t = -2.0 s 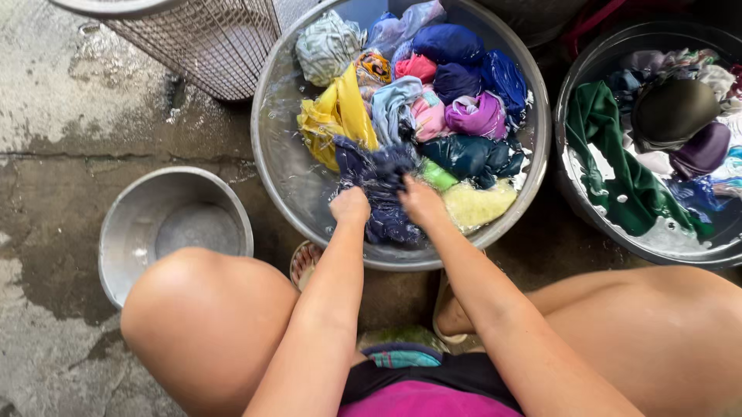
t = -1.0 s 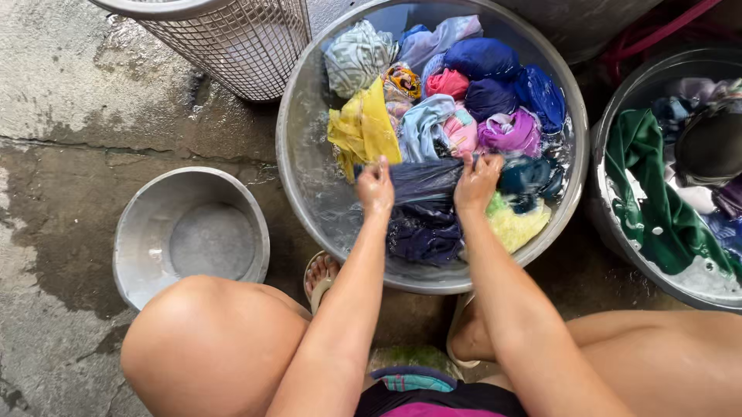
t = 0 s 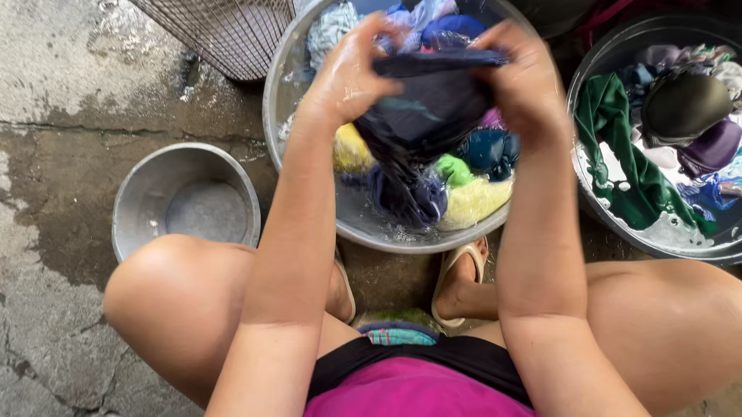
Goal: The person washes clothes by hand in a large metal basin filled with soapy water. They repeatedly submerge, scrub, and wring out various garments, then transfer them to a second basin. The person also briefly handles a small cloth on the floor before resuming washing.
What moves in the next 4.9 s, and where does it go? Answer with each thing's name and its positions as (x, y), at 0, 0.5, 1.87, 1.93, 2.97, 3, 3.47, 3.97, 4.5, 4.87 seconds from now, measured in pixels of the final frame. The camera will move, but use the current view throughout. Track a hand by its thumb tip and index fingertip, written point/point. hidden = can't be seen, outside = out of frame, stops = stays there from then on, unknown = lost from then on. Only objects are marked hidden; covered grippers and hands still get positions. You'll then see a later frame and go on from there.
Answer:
dark navy garment: (420, 116) (412, 174) (418, 154) (417, 164) (453, 169) (456, 153) (445, 107) (462, 124) (438, 151) (420, 209)
left hand: (400, 83)/(398, 45) (382, 144)/(377, 139) (467, 41)/outside (456, 87)/(444, 36) (470, 204)/(429, 130) (471, 201)/(424, 129) (417, 108)/(436, 96) (404, 173)/(417, 161) (395, 116)/(431, 117) (415, 174)/(419, 180)
right hand: (478, 75)/(472, 51) (442, 152)/(454, 140) (453, 85)/(465, 54) (444, 116)/(449, 97) (473, 78)/(488, 96) (481, 57)/(501, 73) (567, 104)/(558, 98) (517, 90)/(475, 80) (475, 134)/(458, 135) (420, 193)/(426, 196)

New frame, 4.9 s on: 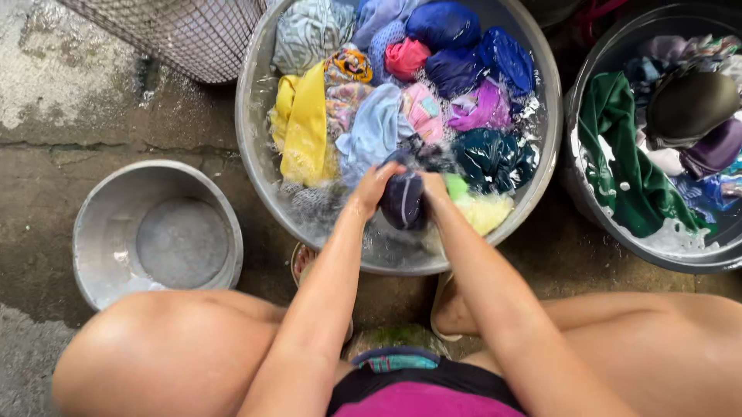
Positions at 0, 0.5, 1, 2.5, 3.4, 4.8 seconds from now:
dark navy garment: (405, 197) (403, 180) (472, 57) hidden hidden (205, 18)
light blue garment: (373, 133) (373, 133) (373, 133) (382, 97) (397, 173) (401, 193)
left hand: (398, 162)/(402, 168) (385, 160)/(409, 177) (451, 51)/(450, 28) (352, 73)/(355, 66) (379, 159)/(363, 142) (411, 191)/(380, 163)
right hand: (406, 179)/(412, 182) (388, 158)/(403, 141) (532, 9)/(488, 6) (378, 131)/(381, 119) (427, 153)/(445, 143) (415, 168)/(427, 165)

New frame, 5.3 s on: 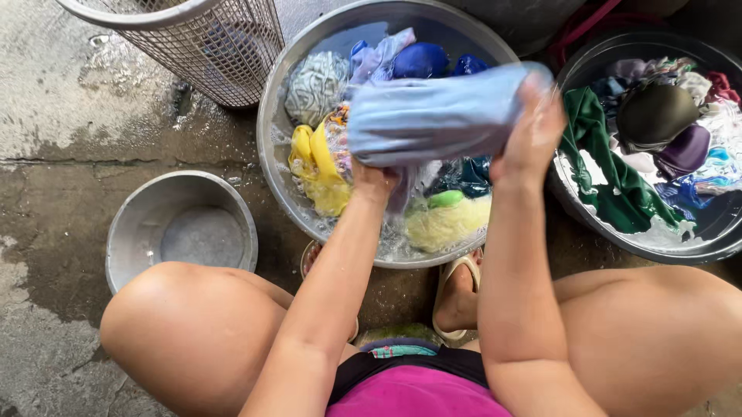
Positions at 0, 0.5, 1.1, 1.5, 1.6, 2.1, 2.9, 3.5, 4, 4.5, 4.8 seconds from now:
light blue garment: (441, 116) (437, 139) (426, 153) (424, 197) (416, 194) outside hidden hidden (224, 57) stops
golden yellow garment: (319, 166) (319, 166) (319, 166) (319, 166) (319, 166) (325, 170) (332, 175) (407, 169) (373, 189) (391, 193) (380, 190)
left hand: (357, 128)/(381, 113) (378, 174)/(398, 172) (396, 135)/(420, 125) (424, 182)/(429, 188) (417, 175)/(423, 182) outside (370, 197)/(359, 181) (350, 128)/(355, 127) (387, 225)/(382, 220) (316, 152)/(312, 157) (377, 206)/(366, 180)
right hand: (520, 92)/(517, 84) (460, 110)/(439, 106) (438, 149)/(419, 151) (405, 188)/(389, 191) (404, 179)/(386, 181) outside (409, 176)/(410, 176) (506, 124)/(504, 132) (420, 206)/(425, 193) (460, 178)/(456, 176) (422, 198)/(423, 182)

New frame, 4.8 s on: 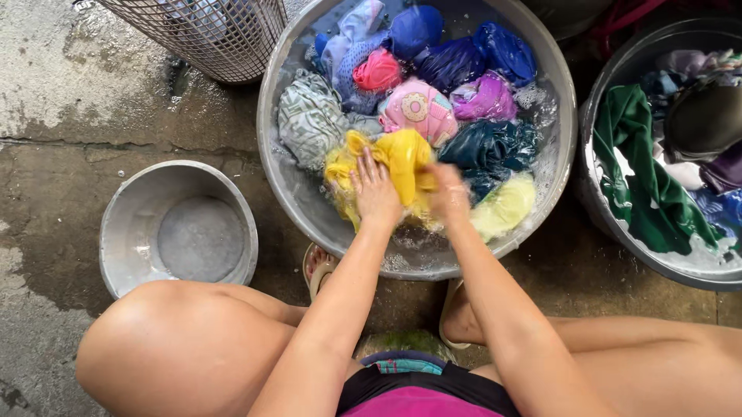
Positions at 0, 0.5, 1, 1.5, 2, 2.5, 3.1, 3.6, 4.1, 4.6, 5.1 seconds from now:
golden yellow garment: (388, 171) (403, 184) (425, 111) (443, 143) (459, 160) (393, 134) (454, 177) (391, 63) outside stops
plain gray-green garment: hidden hidden (364, 159) (364, 159) (364, 159) (364, 159) (364, 159) (364, 159) (364, 159) (379, 142) (368, 132)
left hand: (384, 187)/(373, 159) (423, 202)/(398, 149) (400, 111)/(424, 100) (398, 157)/(441, 149) (429, 113)/(456, 121) (353, 98)/(390, 94) (502, 210)/(496, 191) (353, 60)/(352, 41) (346, 59)/(346, 54) (397, 167)/(389, 137) (349, 95)/(344, 83)
right hand: (434, 180)/(436, 163) (436, 149)/(438, 156) (498, 111)/(489, 103) (458, 112)/(456, 93) (461, 139)/(442, 136) (471, 118)/(467, 103) (425, 155)/(419, 162) (395, 48)/(386, 57) (382, 92)/(384, 73) (426, 123)/(433, 128) (460, 150)/(460, 148)

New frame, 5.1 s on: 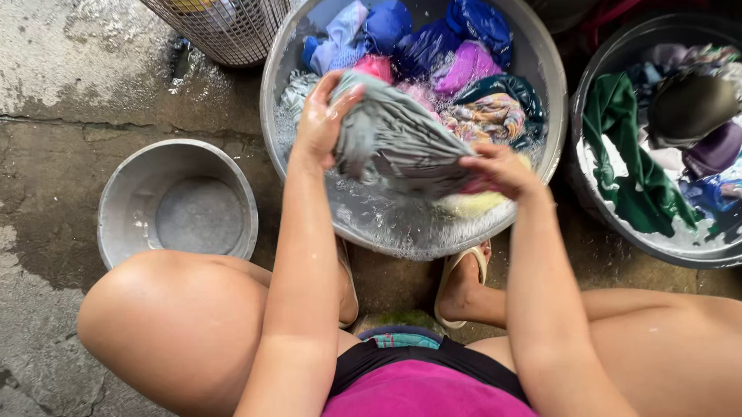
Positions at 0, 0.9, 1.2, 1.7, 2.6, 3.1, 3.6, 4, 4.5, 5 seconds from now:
plain gray-green garment: (397, 139) (421, 164) (400, 174) (461, 132) (498, 137) (437, 168) outside hidden hidden hidden
pink donut-print garment: (420, 98) (420, 98) (420, 98) (420, 98) (420, 98) (420, 98) (420, 98) (434, 126) (444, 136) (416, 165)
left hand: (362, 100)/(356, 88) (393, 155)/(398, 159) (386, 176)/(362, 151) (444, 191)/(415, 133) (406, 105)/(444, 106) (435, 149)/(430, 156) outside (401, 118)/(394, 103) (424, 123)/(431, 101) (359, 137)/(338, 121)
right hand: (467, 162)/(465, 160) (439, 136)/(440, 140) (419, 182)/(419, 177) (466, 96)/(464, 113) (492, 106)/(485, 100) (428, 155)/(408, 156) outside (408, 139)/(410, 113) (468, 113)/(467, 104) (470, 137)/(473, 140)

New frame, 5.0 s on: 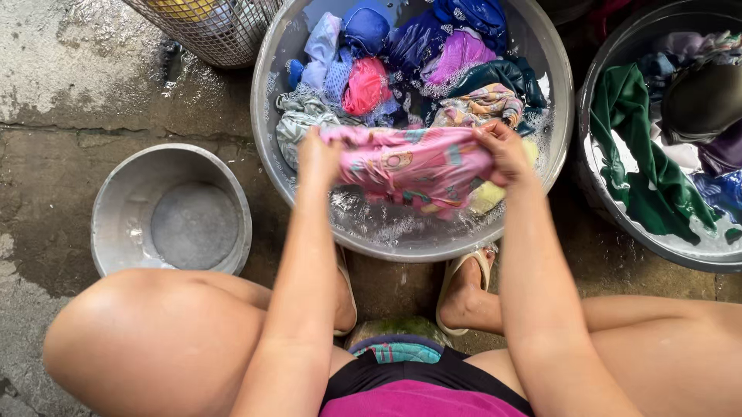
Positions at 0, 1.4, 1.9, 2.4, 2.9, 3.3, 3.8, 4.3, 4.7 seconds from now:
pink donut-print garment: (412, 166) (417, 196) (434, 112) (439, 130) (473, 154) (458, 176) outside outside hidden
gray and white patterned garment: (303, 125) (303, 125) (303, 125) (303, 125) (303, 125) (303, 125) (303, 125) (345, 144) (385, 112)
left hand: (349, 140)/(327, 124) (407, 205)/(385, 146) (398, 111)/(421, 97) (407, 138)/(443, 125) (487, 165)/(485, 153) (460, 176)/(462, 174) outside (371, 147)/(359, 130) (374, 67)/(377, 48)
right hand: (468, 134)/(471, 136) (422, 141)/(424, 148) (500, 97)/(483, 99) (445, 103)/(453, 67) (444, 117)/(430, 130) (421, 119)/(408, 134) outside (394, 146)/(391, 127) (444, 124)/(442, 120)

